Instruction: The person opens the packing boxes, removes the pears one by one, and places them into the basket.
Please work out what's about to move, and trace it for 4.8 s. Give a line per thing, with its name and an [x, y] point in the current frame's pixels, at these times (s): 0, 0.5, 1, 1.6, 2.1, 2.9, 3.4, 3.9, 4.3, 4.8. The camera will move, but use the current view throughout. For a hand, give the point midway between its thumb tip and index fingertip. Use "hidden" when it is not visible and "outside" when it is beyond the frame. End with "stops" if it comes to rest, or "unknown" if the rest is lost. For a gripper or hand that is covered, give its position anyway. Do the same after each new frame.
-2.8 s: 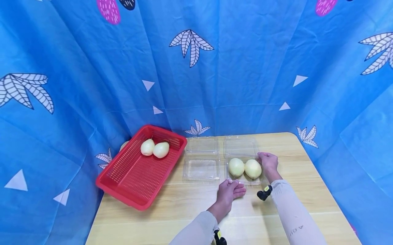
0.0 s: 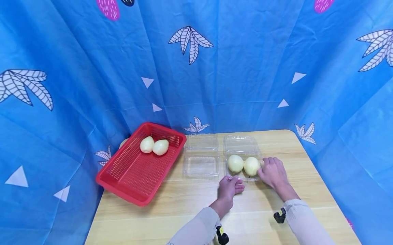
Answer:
left hand: [236, 179] [236, 179] [237, 181] [239, 185] [239, 173] [236, 164] [235, 165] [236, 165] [237, 162] [232, 157]

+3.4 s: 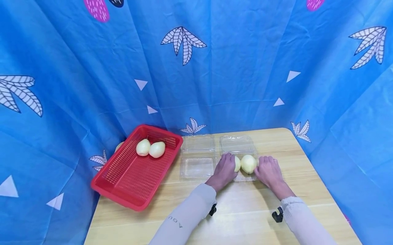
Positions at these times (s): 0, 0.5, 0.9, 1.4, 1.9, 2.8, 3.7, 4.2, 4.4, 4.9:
pale yellow pear: [234, 163] [235, 163] [236, 161] [231, 156] [222, 152] [200, 146] [164, 147] [148, 152] [144, 153] [138, 156]
left hand: [232, 165] [233, 165] [234, 162] [229, 157] [221, 153] [199, 148] [163, 149] [147, 154] [143, 155] [137, 156]

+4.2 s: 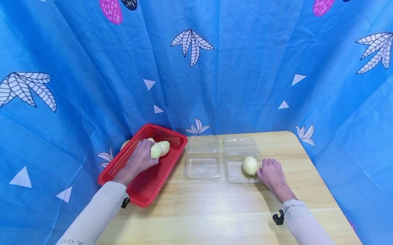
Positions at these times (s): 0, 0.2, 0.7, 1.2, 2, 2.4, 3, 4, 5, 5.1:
pale yellow pear: [154, 150] [150, 151] [143, 154] [140, 158] [140, 159] [139, 160] [136, 163] stops
left hand: [152, 152] [149, 153] [142, 154] [138, 160] [140, 160] [139, 160] [145, 152] [171, 142] [197, 144] [200, 145]

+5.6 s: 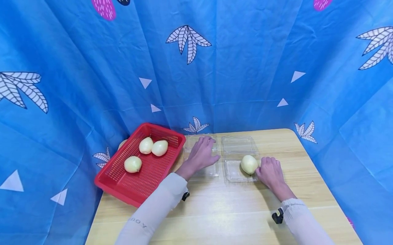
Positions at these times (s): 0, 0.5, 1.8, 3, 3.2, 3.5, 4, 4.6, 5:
pale yellow pear: [249, 164] [249, 164] [250, 165] [247, 166] [246, 166] [242, 164] [239, 159] [225, 152] [212, 148]
left hand: [215, 149] [229, 155] [250, 168] [246, 168] [245, 168] [243, 167] [241, 162] [227, 156] [216, 154]

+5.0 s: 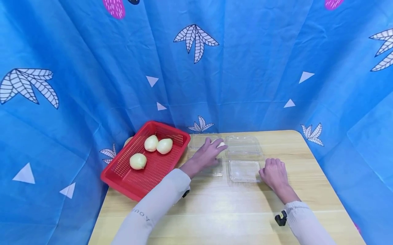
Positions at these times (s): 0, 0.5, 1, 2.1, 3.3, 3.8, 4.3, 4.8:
pale yellow pear: [217, 148] [204, 144] [190, 141] [164, 144] [153, 157] [155, 160] stops
left hand: [221, 153] [207, 147] [192, 143] [166, 147] [155, 157] stops

